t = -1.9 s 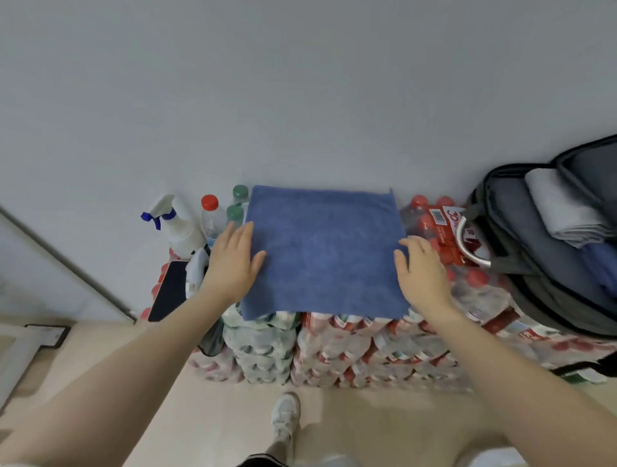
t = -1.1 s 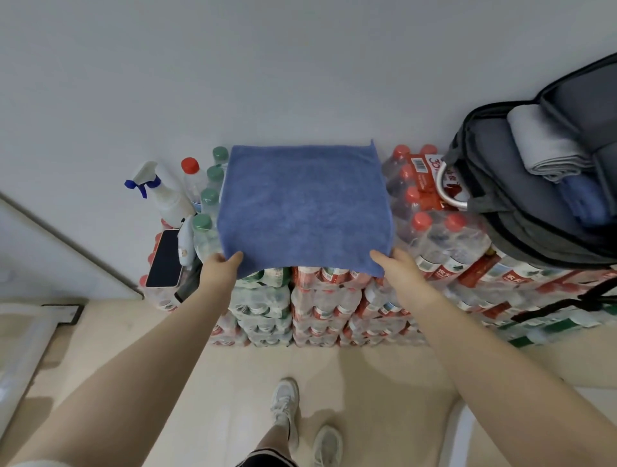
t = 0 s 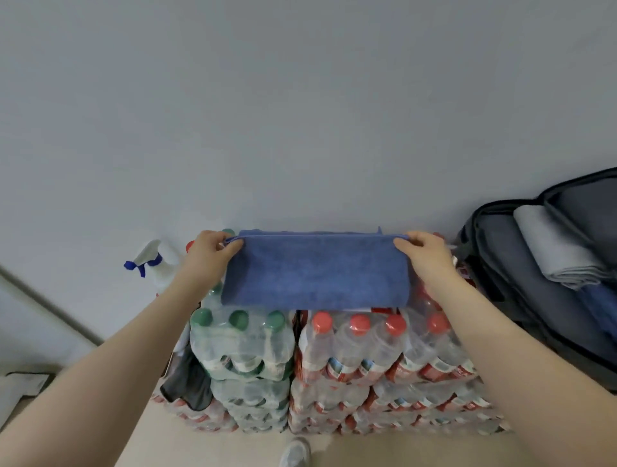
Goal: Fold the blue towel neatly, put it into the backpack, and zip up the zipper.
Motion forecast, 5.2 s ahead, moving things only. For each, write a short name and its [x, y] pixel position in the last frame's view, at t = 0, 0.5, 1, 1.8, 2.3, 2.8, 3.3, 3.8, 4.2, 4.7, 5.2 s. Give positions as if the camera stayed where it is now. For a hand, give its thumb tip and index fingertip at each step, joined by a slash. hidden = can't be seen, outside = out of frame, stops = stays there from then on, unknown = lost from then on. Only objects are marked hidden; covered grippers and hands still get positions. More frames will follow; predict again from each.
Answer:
blue towel: [316, 271] [314, 261] [306, 256] [314, 255] [344, 254] [307, 256] [320, 247] [343, 249] [345, 249] [349, 245] [370, 237]
left hand: [238, 239]/[236, 255] [244, 219]/[241, 229] [292, 244]/[298, 232] [360, 270]/[346, 234] [334, 240]/[333, 225] [283, 251]/[262, 246] [310, 222]/[302, 204] [342, 244]/[361, 241] [359, 263]/[359, 261] [346, 265]/[358, 230] [368, 264]/[379, 228]
right hand: [396, 239]/[393, 242] [378, 228]/[377, 234] [303, 247]/[305, 223] [375, 244]/[379, 248] [359, 224]/[362, 225] [318, 237]/[328, 238] [331, 236]/[328, 232] [351, 248]/[363, 245] [363, 262]/[365, 259] [348, 290]/[338, 262] [384, 252]/[392, 237]

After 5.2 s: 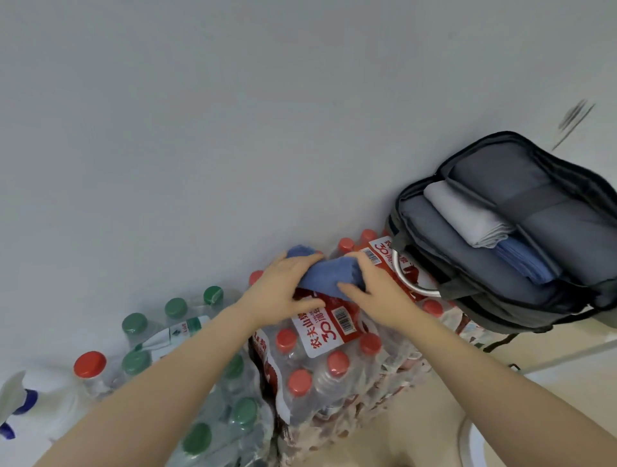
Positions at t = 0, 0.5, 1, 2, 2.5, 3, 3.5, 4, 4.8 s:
blue towel: [326, 273] [510, 261] [551, 219] [557, 224] [557, 234] [557, 234] hidden hidden hidden
gray backpack: [503, 233] [503, 233] [506, 243] [513, 241] [511, 240] [521, 240] [502, 229] [501, 235] [495, 237]
left hand: [333, 302]/[324, 253] [496, 258]/[513, 205] [503, 207]/[459, 178] [522, 220]/[491, 206] [487, 216]/[482, 199] [482, 208]/[548, 179] [433, 269]/[430, 266] [528, 283]/[515, 263] [491, 309]/[490, 309]
right hand: [340, 279]/[340, 258] [479, 207]/[466, 205] [522, 225]/[525, 207] [546, 204]/[538, 175] [513, 226]/[504, 199] [568, 215]/[560, 195] [476, 287]/[463, 281] [516, 352]/[505, 339] [589, 332]/[581, 337]

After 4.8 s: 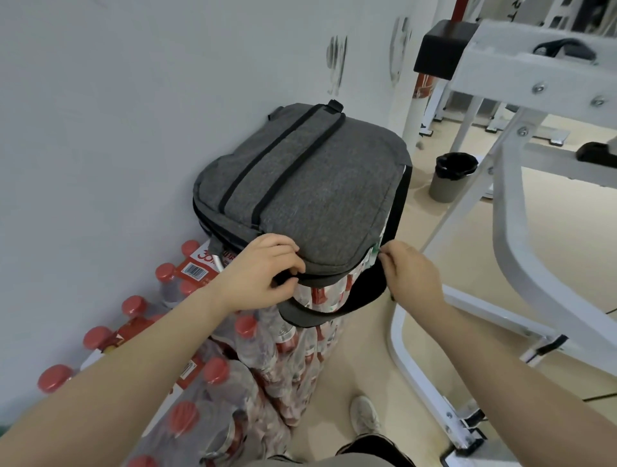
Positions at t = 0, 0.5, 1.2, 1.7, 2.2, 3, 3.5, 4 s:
gray backpack: [307, 193] [300, 190] [294, 184] [298, 191] [308, 196] [302, 189] [308, 187] [316, 191]
left hand: [298, 277]/[303, 274] [312, 254]/[314, 250] [268, 240]/[270, 239] [229, 284]/[244, 269] [230, 208]/[234, 227] [213, 224]/[218, 240] [207, 218]/[211, 235] [206, 226]/[208, 237]
right hand: [384, 248]/[384, 254] [377, 241]/[363, 244] [312, 259]/[301, 271] [240, 254]/[254, 253] [194, 205]/[184, 206] [200, 234]/[204, 236] [175, 186]/[184, 187] [222, 141]/[229, 148]

